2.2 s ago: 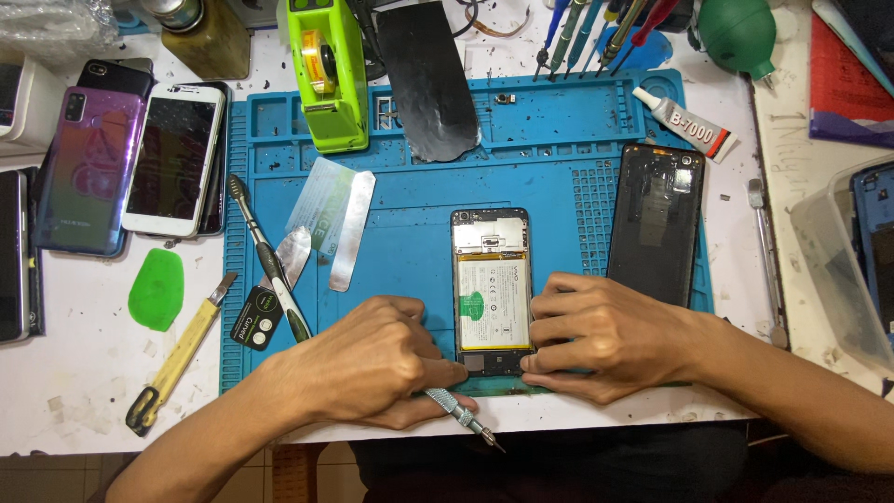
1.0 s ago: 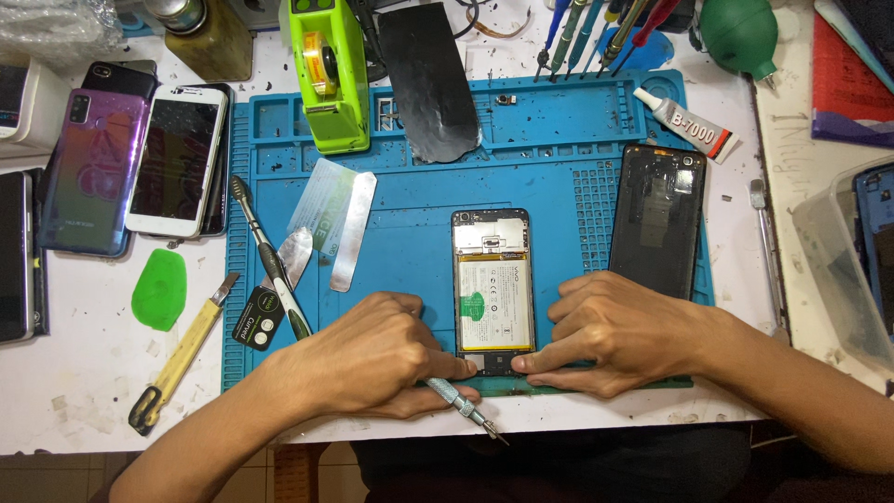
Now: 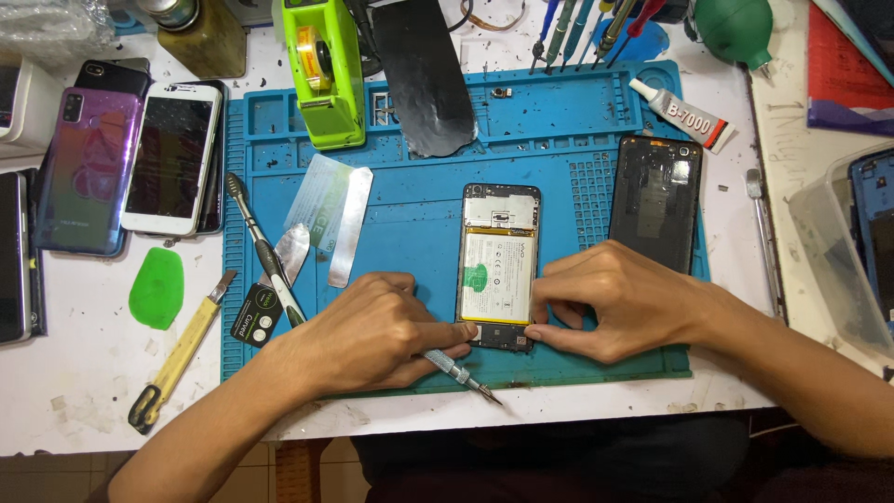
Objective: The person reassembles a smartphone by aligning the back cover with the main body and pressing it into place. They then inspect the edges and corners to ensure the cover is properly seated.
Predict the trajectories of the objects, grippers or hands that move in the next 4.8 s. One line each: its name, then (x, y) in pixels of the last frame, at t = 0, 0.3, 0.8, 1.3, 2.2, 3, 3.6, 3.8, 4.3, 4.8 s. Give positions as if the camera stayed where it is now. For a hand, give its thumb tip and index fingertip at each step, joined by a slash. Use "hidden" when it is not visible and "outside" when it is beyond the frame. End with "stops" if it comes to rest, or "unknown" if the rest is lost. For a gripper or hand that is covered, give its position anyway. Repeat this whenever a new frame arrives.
silver-blue precision screwdriver: (448, 366) (449, 367) (452, 375) (453, 384) (447, 375) (457, 385) (451, 380) (453, 381) (454, 382) (442, 316)
left hand: (460, 356)/(469, 339) (462, 357)/(458, 344) (465, 359)/(461, 339) (469, 372)/(475, 337) (454, 361)/(483, 332) (474, 369)/(493, 332) (471, 365)/(486, 337) (472, 364)/(479, 340) (472, 365)/(481, 338) (460, 356)/(433, 305)
right hand: (528, 336)/(548, 332) (525, 339)/(557, 333) (526, 335)/(561, 336) (511, 343)/(566, 339) (512, 336)/(556, 332) (530, 335)/(560, 330) (526, 358)/(524, 342) (524, 355)/(507, 339) (523, 353)/(508, 341) (516, 363)/(503, 325)

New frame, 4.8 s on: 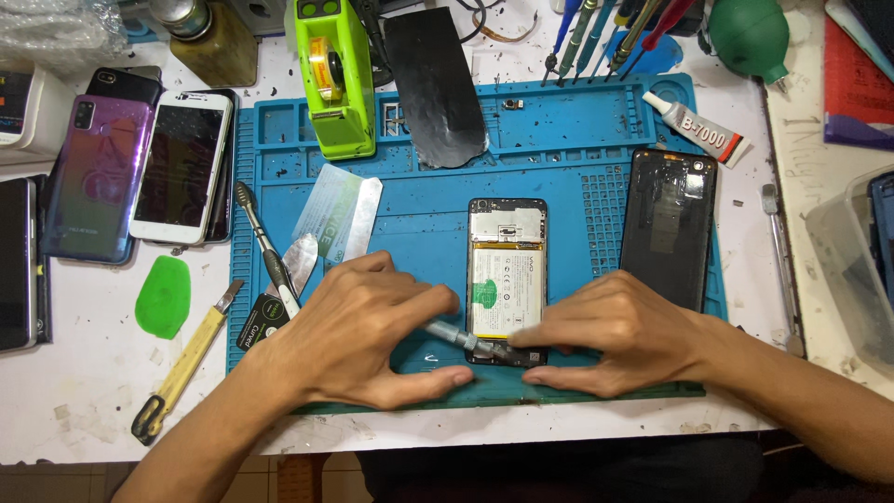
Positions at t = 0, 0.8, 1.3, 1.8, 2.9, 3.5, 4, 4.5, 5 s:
silver-blue precision screwdriver: (450, 333) (483, 333) (486, 334) (485, 332) (473, 313) (473, 310) (459, 339) hidden hidden
left hand: (468, 374)/(440, 320) (492, 342)/(454, 324) (484, 334)/(464, 322) (485, 334)/(466, 320) (486, 321)/(435, 315) (487, 318)/(447, 303) (472, 351)/(439, 343) (509, 377)/(481, 362) (508, 366)/(475, 367)
right hand: (524, 382)/(512, 343) (520, 343)/(524, 333) (526, 331)/(527, 331) (519, 335)/(523, 330) (535, 304)/(524, 300) (536, 303)/(523, 294) (537, 359)/(516, 325) (539, 361)/(511, 347) (546, 361)/(510, 355)

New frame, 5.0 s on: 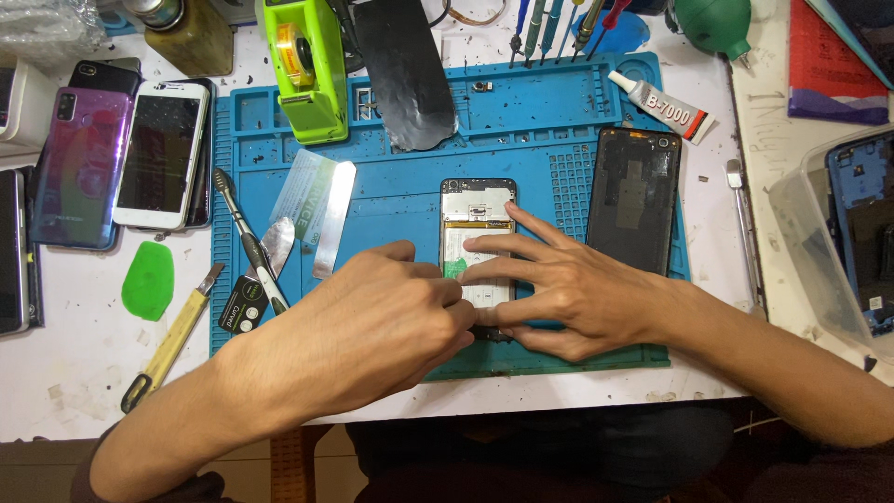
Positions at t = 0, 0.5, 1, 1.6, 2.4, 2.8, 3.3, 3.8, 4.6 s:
left hand: (469, 335)/(439, 337) (441, 332)/(448, 335) (457, 319)/(467, 318) (451, 313)/(476, 309) (451, 322)/(464, 323) (449, 300)/(453, 303) (431, 335)/(454, 326) (432, 336)/(454, 328) (455, 344)/(485, 336)
right hand: (509, 331)/(474, 326) (502, 330)/(474, 323) (496, 332)/(488, 318) (495, 323)/(488, 317) (496, 311)/(490, 303) (492, 308)/(485, 305) (502, 338)/(477, 324) (501, 336)/(474, 320) (501, 339)/(475, 309)

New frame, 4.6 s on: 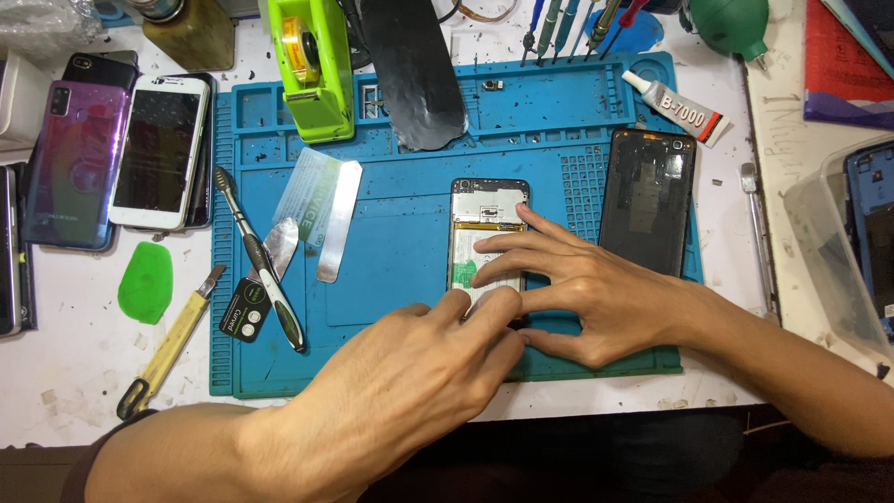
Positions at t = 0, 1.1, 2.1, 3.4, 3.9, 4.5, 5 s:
left hand: (466, 351)/(497, 344) (481, 327)/(485, 319) (455, 324)/(454, 331) (466, 334)/(479, 336) (475, 330)/(476, 334) (471, 327)/(468, 327) (484, 341)/(511, 331)
right hand: (513, 346)/(486, 315) (516, 340)/(505, 325) (514, 354)/(487, 325) (512, 343)/(490, 320) (512, 343)/(512, 324) (502, 349)/(498, 320) (506, 354)/(505, 347)

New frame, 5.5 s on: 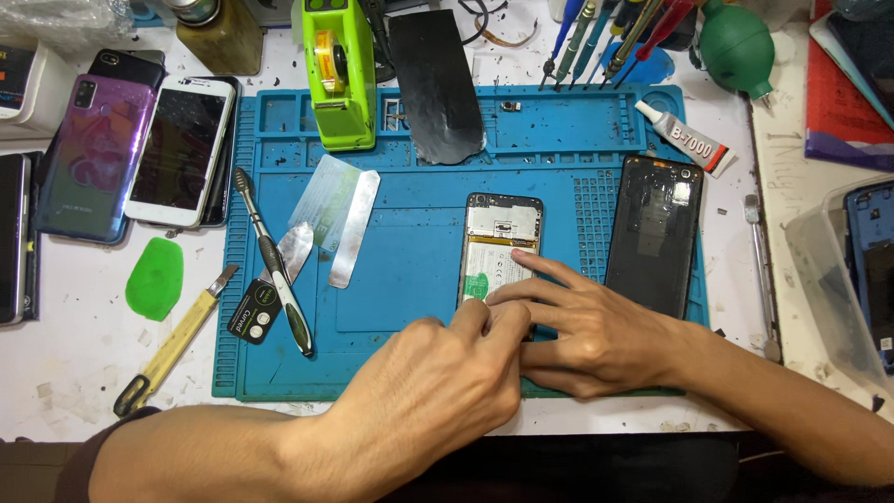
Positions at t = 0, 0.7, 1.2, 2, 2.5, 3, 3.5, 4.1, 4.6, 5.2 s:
left hand: (483, 345)/(483, 354) (513, 370)/(501, 383) (492, 354)/(485, 356) (466, 346)/(475, 342) (468, 354)/(478, 353) (478, 357)/(486, 358) (484, 356)/(489, 357) (493, 364)/(495, 364) (457, 348)/(468, 344) (445, 343)/(452, 348)
right hand: (515, 366)/(518, 362) (520, 378)/(508, 341) (516, 371)/(513, 355) (512, 375)/(498, 354) (513, 375)/(503, 354) (515, 362)/(501, 341) (517, 354)/(509, 342) (514, 355)/(499, 336) (509, 375)/(496, 339) (507, 371)/(495, 353)

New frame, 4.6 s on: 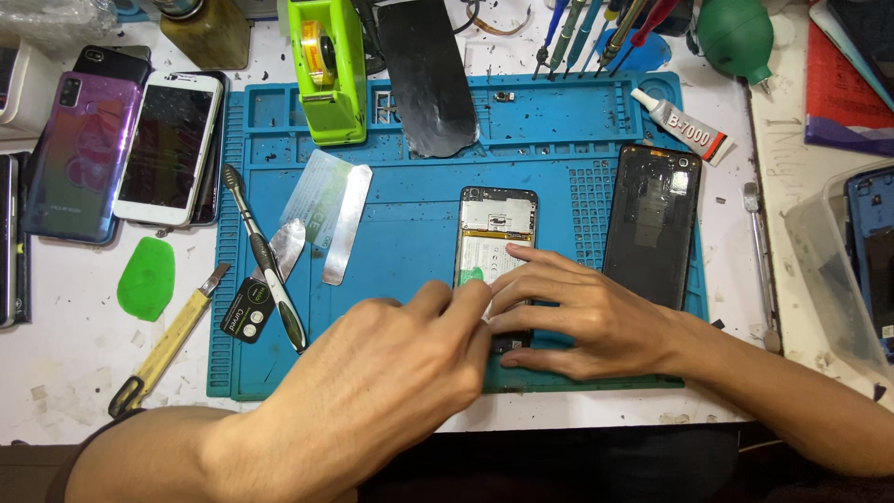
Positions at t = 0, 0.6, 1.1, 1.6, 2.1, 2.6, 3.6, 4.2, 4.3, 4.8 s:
left hand: (449, 341)/(461, 337) (438, 336)/(445, 341) (471, 330)/(440, 320) (415, 321)/(423, 339) (475, 316)/(434, 317) (490, 318)/(423, 310) (438, 344)/(465, 337) (431, 340)/(464, 322) (483, 326)/(433, 324) (477, 323)/(422, 332)

